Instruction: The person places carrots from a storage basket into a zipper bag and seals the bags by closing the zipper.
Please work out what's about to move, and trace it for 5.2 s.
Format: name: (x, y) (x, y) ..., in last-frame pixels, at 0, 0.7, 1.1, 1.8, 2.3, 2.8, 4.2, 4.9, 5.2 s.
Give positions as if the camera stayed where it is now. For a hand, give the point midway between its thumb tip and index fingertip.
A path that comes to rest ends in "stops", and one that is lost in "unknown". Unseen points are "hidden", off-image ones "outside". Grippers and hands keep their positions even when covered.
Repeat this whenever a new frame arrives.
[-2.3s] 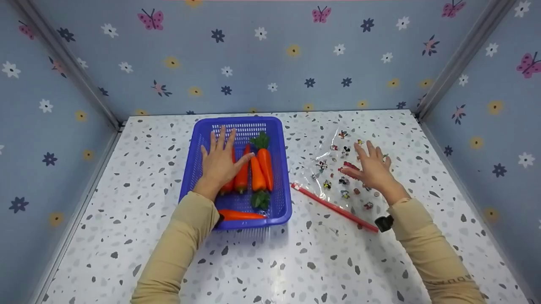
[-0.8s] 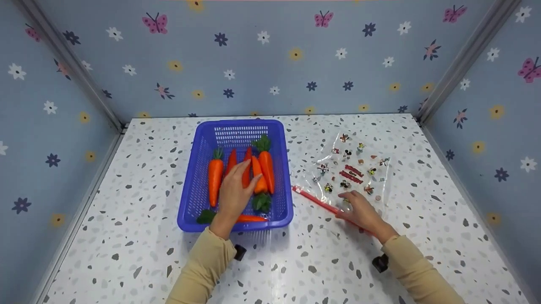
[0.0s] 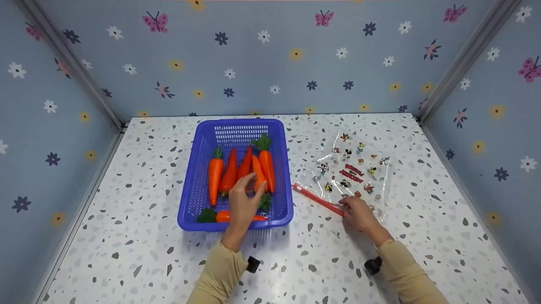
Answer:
clear printed zipper bag with red seal: (345, 180) (346, 181) (346, 181) (332, 179) (326, 179) (322, 177) (322, 184) stops
left hand: (256, 175) (267, 176) (275, 177) (298, 184) (296, 181) (283, 182) (251, 187) (233, 203) (228, 208)
right hand: (334, 202) (332, 199) (325, 196) (311, 188) (308, 181) (332, 170) stops

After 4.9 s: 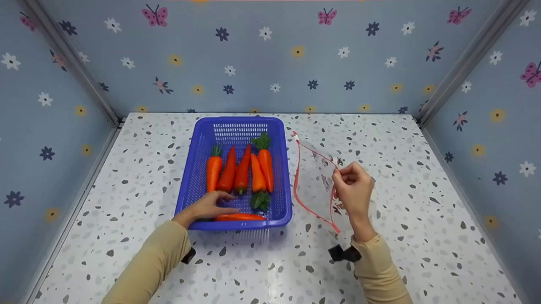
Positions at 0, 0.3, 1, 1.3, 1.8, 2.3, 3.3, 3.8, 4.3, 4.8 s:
orange carrot with green leaves: (234, 217) (234, 217) (237, 214) (236, 208) (238, 194) (247, 188) (285, 189) (298, 187) (306, 180) (313, 195)
left hand: (230, 202) (226, 207) (224, 210) (225, 205) (229, 193) (237, 188) (276, 188) (289, 186) (296, 177) (304, 170)
right hand: (332, 170) (333, 170) (332, 170) (332, 170) (332, 170) (330, 170) (326, 170) (324, 170) (321, 170) (325, 167)

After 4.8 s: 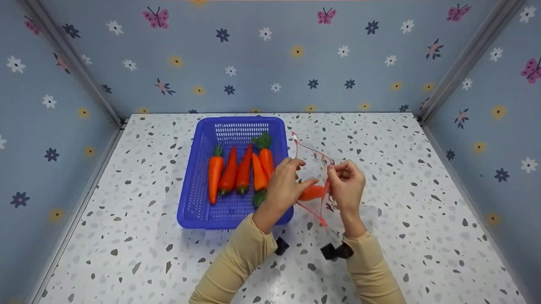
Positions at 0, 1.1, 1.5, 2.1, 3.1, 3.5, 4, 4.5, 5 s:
clear printed zipper bag with red seal: (321, 184) (325, 173) (323, 175) (322, 177) stops
orange carrot with green leaves: (314, 193) (327, 185) (332, 184) (329, 188) stops
left hand: (305, 168) (293, 165) (303, 160) (290, 143) (244, 142) (236, 148) (239, 154) (245, 161) (244, 155)
right hand: (325, 165) (336, 158) stops

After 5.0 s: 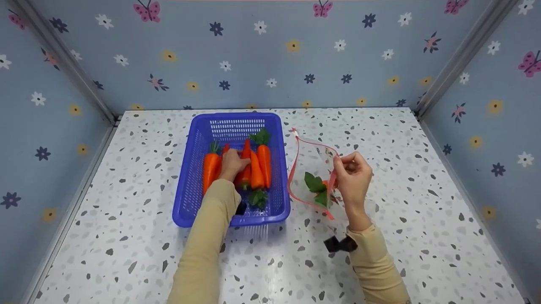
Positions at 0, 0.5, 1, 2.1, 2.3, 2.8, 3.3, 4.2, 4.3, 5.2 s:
clear printed zipper bag with red seal: (318, 177) (317, 177) (317, 177) (317, 178) (318, 178) (321, 179) (321, 177) (325, 170) stops
red-orange pointed pepper with short green stem: (245, 165) (250, 161) (261, 157) (279, 186) (286, 188) (302, 185) (314, 175) (330, 181) stops
left hand: (240, 152) (246, 145) (258, 144) (280, 171) (288, 173) (303, 167) (309, 157) (288, 143) (283, 141) (252, 151)
right hand: (331, 157) (330, 156) (331, 156) (329, 157) (329, 157) (328, 157) (329, 156) (346, 144) stops

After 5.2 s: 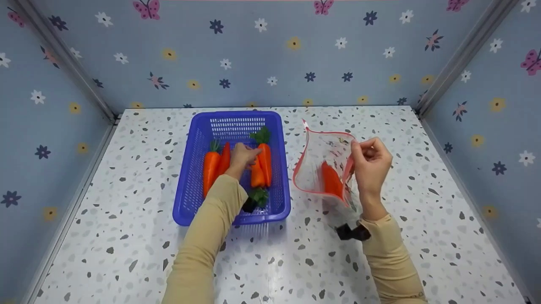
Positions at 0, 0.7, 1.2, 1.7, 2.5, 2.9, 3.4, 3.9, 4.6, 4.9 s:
orange carrot with green leaves: (258, 173) (258, 173) (256, 170) (257, 171) (255, 165) (255, 158) (258, 153) hidden (302, 165) (310, 172)
left hand: (253, 149) (244, 157) (253, 168) (255, 172) (252, 163) (250, 155) (253, 150) (261, 151) (284, 159) (294, 167)

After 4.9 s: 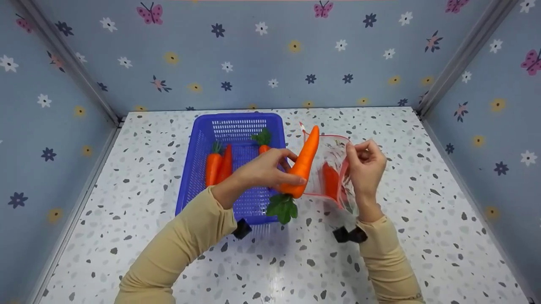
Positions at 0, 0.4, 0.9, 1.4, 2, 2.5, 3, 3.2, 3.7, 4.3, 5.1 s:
orange carrot with green leaves: (302, 165) (311, 173) (318, 170) (324, 177) stops
orange carrot with green leaves: (264, 149) (264, 149) (264, 149) (264, 149) (264, 149) (264, 149) (264, 149) (264, 149) (266, 163) stops
left hand: (295, 167) (302, 175) (309, 167) (303, 151) (280, 134) (269, 135) (262, 142) (260, 144) (257, 152) stops

